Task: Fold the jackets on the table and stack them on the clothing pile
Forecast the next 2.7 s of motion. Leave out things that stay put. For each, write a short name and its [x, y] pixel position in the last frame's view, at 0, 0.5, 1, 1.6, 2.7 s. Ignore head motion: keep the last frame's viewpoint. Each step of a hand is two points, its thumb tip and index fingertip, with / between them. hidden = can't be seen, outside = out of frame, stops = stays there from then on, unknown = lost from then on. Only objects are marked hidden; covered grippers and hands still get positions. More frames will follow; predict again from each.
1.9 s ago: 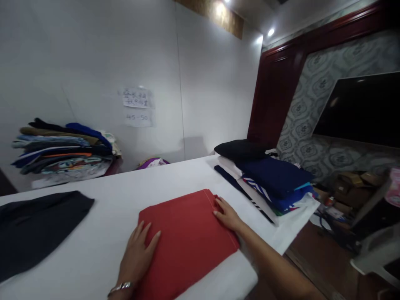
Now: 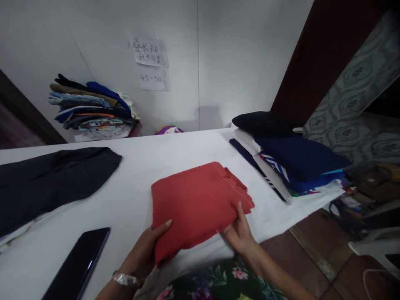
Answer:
folded red jacket: [197, 206] [194, 206] [222, 181] [316, 144] [322, 147]
right hand: [237, 201]/[221, 198] [221, 204]/[215, 199] [256, 177]/[249, 165] [340, 149]/[338, 148] [323, 147]/[330, 136]

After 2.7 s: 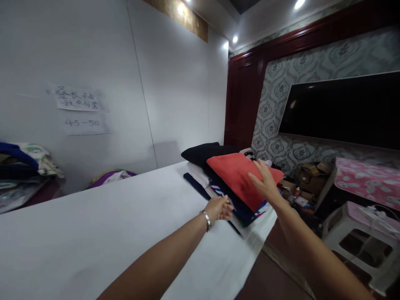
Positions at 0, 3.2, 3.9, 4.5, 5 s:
right hand: [249, 173]/[253, 161] [128, 274]/[115, 275] [167, 225]/[156, 231] [156, 237]/[159, 225] unknown

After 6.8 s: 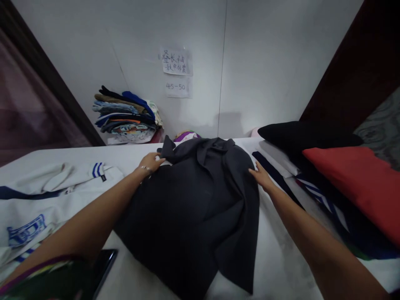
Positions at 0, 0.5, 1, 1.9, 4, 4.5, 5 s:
dark gray jacket: [197, 204] [193, 207] [207, 216] [199, 250] [199, 228] [186, 252] [187, 233]
left hand: [163, 158]/[159, 154] [154, 199]/[149, 201] [140, 244]/[140, 239] [122, 282]/[140, 248] [203, 243]/[201, 228] [154, 204]/[159, 196] [112, 169]/[114, 163]
right hand: [248, 169]/[254, 161] [247, 228]/[254, 207] [330, 230]/[321, 208] [281, 276]/[290, 280] [207, 199]/[207, 194] [135, 181]/[138, 170] [197, 209]/[202, 195]

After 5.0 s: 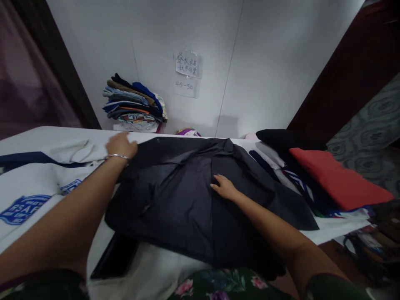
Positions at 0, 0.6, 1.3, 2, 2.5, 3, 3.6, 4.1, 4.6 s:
dark gray jacket: [203, 200] [204, 191] [207, 195] [208, 196] [207, 201] [205, 198] [198, 190] [196, 188] [196, 191]
left hand: [149, 144]/[147, 140] [217, 196]/[211, 191] [210, 199]/[204, 189] [200, 193]/[194, 181] [197, 199]/[192, 188] [197, 198]/[191, 192] [192, 202]/[189, 194] stops
right hand: [210, 184]/[212, 175] [237, 177]/[237, 170] [270, 175]/[268, 175] [275, 209]/[269, 196] [267, 203]/[264, 193] [238, 170]/[237, 167] [227, 141]/[227, 142] [228, 145]/[233, 142] [216, 156]/[220, 152]

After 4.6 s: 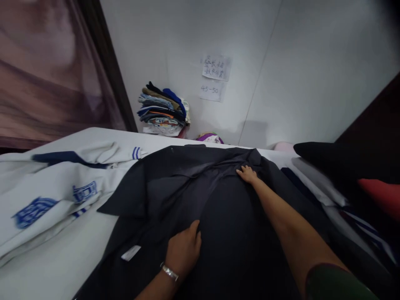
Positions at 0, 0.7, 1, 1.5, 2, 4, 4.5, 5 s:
dark gray jacket: [206, 212] [209, 217] [209, 217] [209, 217] [209, 217] [245, 266] [228, 234] [225, 228]
left hand: [197, 233]/[198, 222] [197, 234]/[198, 222] [198, 229]/[197, 219] [198, 228]/[197, 218] [198, 232]/[198, 221] [221, 247]/[217, 239] outside outside
right hand: [236, 170]/[241, 166] [228, 198]/[230, 187] [257, 203]/[258, 188] [307, 226]/[308, 210] [239, 228]/[237, 203] [218, 227]/[218, 208] [240, 203]/[239, 197] [256, 201]/[250, 195]

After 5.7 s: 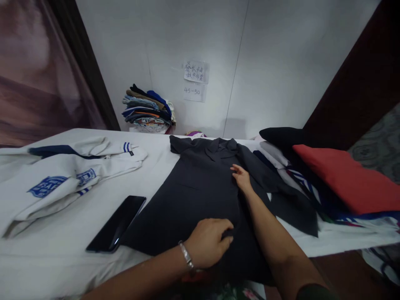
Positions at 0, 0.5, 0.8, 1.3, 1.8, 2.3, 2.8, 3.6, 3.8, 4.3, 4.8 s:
dark gray jacket: [209, 196] [212, 199] [207, 194] [200, 185] [200, 183] [203, 193] [205, 193] [205, 197] stops
left hand: [232, 241]/[233, 233] [203, 212]/[204, 203] [182, 193]/[179, 186] [187, 146]/[182, 152] [185, 147]/[180, 148] [179, 168]/[174, 165] [172, 183]/[167, 175] [173, 186]/[166, 181] [171, 186]/[166, 180] [203, 209]/[204, 196] [171, 185]/[164, 183]
right hand: [232, 175]/[231, 165] [232, 174]/[229, 170] [220, 157]/[220, 157] [217, 148]/[219, 147] [219, 147]/[221, 148] [235, 175]/[235, 168] [233, 200]/[232, 185] [234, 210]/[230, 203] [236, 221]/[231, 214] [241, 229]/[236, 220] [229, 227]/[225, 214]

